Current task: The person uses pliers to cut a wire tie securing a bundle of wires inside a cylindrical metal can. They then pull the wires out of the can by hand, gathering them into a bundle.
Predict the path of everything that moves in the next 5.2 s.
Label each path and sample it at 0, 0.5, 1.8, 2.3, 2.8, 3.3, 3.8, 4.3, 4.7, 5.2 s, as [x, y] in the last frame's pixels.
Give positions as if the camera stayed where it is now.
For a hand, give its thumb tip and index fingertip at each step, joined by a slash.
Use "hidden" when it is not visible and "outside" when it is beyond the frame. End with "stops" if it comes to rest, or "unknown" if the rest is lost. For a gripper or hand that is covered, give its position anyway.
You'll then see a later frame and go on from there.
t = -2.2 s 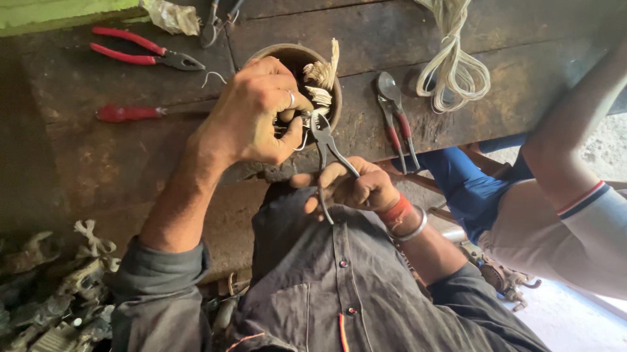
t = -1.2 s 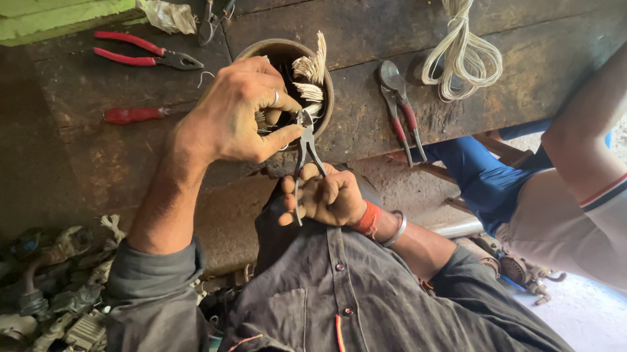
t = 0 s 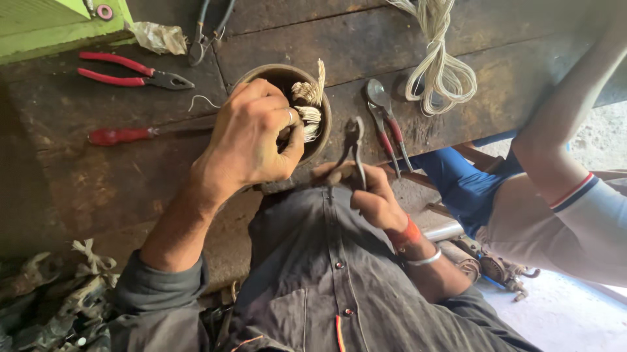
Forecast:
cylindrical metal can with wire windings: [281, 115] [289, 109] [291, 110] [293, 113] [296, 113] [294, 113] [288, 119] [274, 127] stops
bare steel cutting pliers: [352, 153] [317, 166] [323, 170] [323, 174] [322, 172] [321, 172] [406, 143] [394, 107] [396, 127] [396, 127]
left hand: [301, 127]/[293, 125] [296, 130]/[300, 124] [298, 136]/[307, 125] [295, 141]/[309, 130] [294, 146]/[308, 131] [306, 149]/[316, 132] [323, 134]/[303, 125] [261, 115]/[245, 123] [248, 158]/[221, 123] [311, 218]/[276, 198]
right hand: [356, 205]/[332, 187] [352, 218]/[315, 196] [355, 212]/[330, 195] [356, 214]/[338, 196] [328, 215]/[329, 206] [328, 187]/[323, 181] [384, 167]/[379, 153] [386, 121]/[397, 117] [367, 140]/[384, 121] [374, 173]/[391, 105]

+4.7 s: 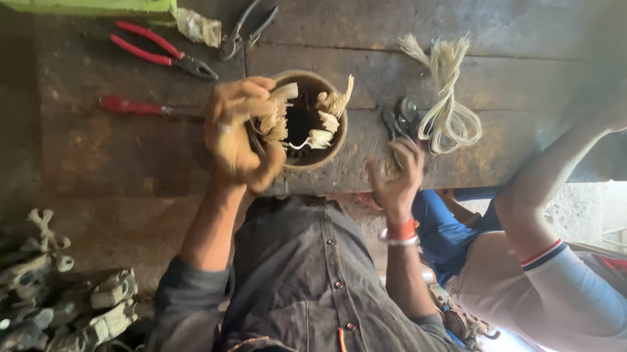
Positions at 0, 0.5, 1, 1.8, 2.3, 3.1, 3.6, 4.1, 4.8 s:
cylindrical metal can with wire windings: [298, 119] [298, 119] [324, 125] [314, 64] [308, 97] [335, 209] [279, 198] [298, 187] [303, 152]
left hand: [280, 144]/[262, 106] [320, 216]/[294, 189] [357, 178]/[350, 167] [366, 13]/[356, 2] [351, 33]/[337, 34] [335, 166]/[323, 152] [230, 140]/[224, 136] [321, 240]/[327, 190] [313, 120]/[329, 88]
right hand: [374, 159]/[392, 145] [390, 183]/[412, 126] [372, 146]/[368, 124] [342, 111]/[318, 103] [332, 144]/[319, 137] [380, 233]/[364, 214] [260, 227]/[283, 189] [321, 232]/[318, 188] [355, 180]/[361, 154]

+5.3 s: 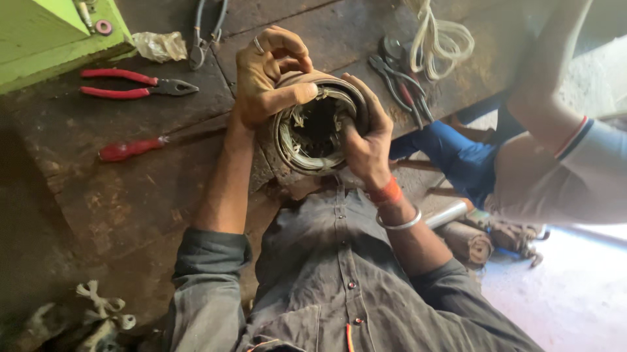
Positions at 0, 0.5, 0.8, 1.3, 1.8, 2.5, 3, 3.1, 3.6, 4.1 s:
cylindrical metal can with wire windings: [315, 121] [304, 112] [310, 111] [316, 103] [316, 90] [312, 105] [298, 113] [296, 116] [303, 111] [306, 107]
bare steel cutting pliers: [394, 80] [394, 80] [394, 80] [394, 80] [394, 80] [379, 75] [374, 91] [382, 89] [405, 103] [382, 165]
left hand: [307, 88]/[298, 55] [304, 136]/[270, 96] [328, 165]/[310, 73] [330, 157]/[305, 117] [337, 143]/[339, 135] [347, 163]/[333, 141] [343, 129]/[322, 145] [348, 123]/[324, 147] [359, 130]/[327, 131] [350, 142]/[341, 128]
right hand: [342, 116]/[347, 77] [331, 100]/[315, 58] [336, 107]/[322, 61] [407, 116]/[403, 112] [409, 118]/[416, 108] [383, 100]/[381, 82] [385, 106]/[387, 99] [393, 108]/[393, 101] [402, 147]/[389, 136] [434, 200]/[381, 190]

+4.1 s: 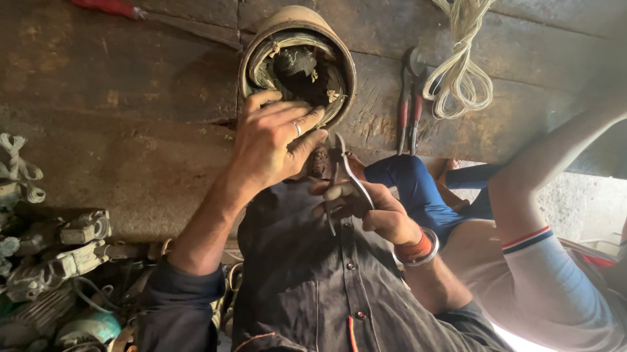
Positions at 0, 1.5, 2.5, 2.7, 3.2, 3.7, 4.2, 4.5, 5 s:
cylindrical metal can with wire windings: [297, 70] [310, 65] [304, 72] [301, 70] [300, 63] [303, 64] stops
bare steel cutting pliers: [342, 172] [330, 166] [370, 163] [380, 159] [362, 158] [331, 171] [328, 160] stops
left hand: [323, 132]/[322, 113] [337, 157]/[327, 111] [318, 141]/[323, 122] [320, 132]/[318, 124] [315, 120]/[314, 118] [317, 116]/[315, 116] [320, 118]/[318, 118] [321, 124]/[318, 121] [317, 131]/[314, 126]
right hand: [372, 231]/[329, 195] [352, 225]/[333, 195] [359, 173]/[368, 165] [368, 173]/[380, 166] [348, 186]/[340, 168] [363, 226]/[313, 183] [353, 204]/[314, 179] [363, 199]/[324, 176] [347, 192]/[339, 187]

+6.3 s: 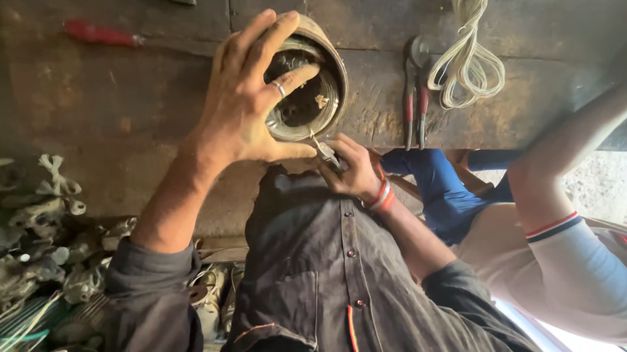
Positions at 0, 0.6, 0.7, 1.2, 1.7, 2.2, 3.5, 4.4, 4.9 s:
cylindrical metal can with wire windings: [290, 76] [284, 78] [287, 77] [292, 79] [291, 81] [295, 82] [324, 77] [325, 76] [328, 73]
bare steel cutting pliers: [331, 159] [321, 178] [331, 176] [374, 154] [374, 149] [360, 125] [400, 146] stops
left hand: [311, 155]/[315, 78] [318, 133]/[299, 130] [315, 138]/[300, 130] [314, 143]/[310, 129] [317, 145]/[309, 133] [314, 133]/[307, 116] [357, 117]/[349, 120] [359, 114]/[348, 124] [354, 119]/[359, 112]
right hand: [320, 169]/[319, 151] [346, 203]/[320, 185] [351, 202]/[326, 180] [371, 170]/[368, 158] [382, 157]/[380, 159] [370, 104]/[375, 96] [408, 192]/[459, 172] [411, 214]/[468, 182] [412, 216]/[478, 188]

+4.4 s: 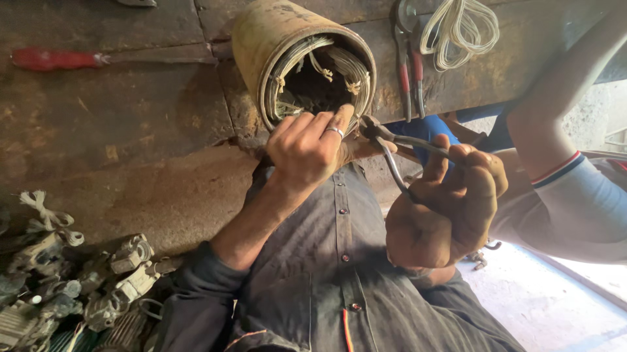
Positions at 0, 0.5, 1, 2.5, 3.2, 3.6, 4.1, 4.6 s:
bare steel cutting pliers: [394, 147] [394, 142] [395, 144] [381, 156] [390, 158] [384, 161] [569, 160] [394, 142]
left hand: [348, 107]/[338, 118] [345, 113]/[348, 105] [351, 108]/[338, 130] [358, 123]/[354, 94] [350, 133]/[365, 110] [343, 132]/[367, 109] [364, 136]/[352, 105] [361, 126]/[350, 110]
right hand: [420, 209]/[478, 176] [421, 210]/[488, 178] [427, 215]/[501, 168] [377, 254]/[385, 243] [399, 194]/[409, 167] [411, 229]/[375, 168] [462, 153]/[488, 133] [406, 163]/[399, 143]

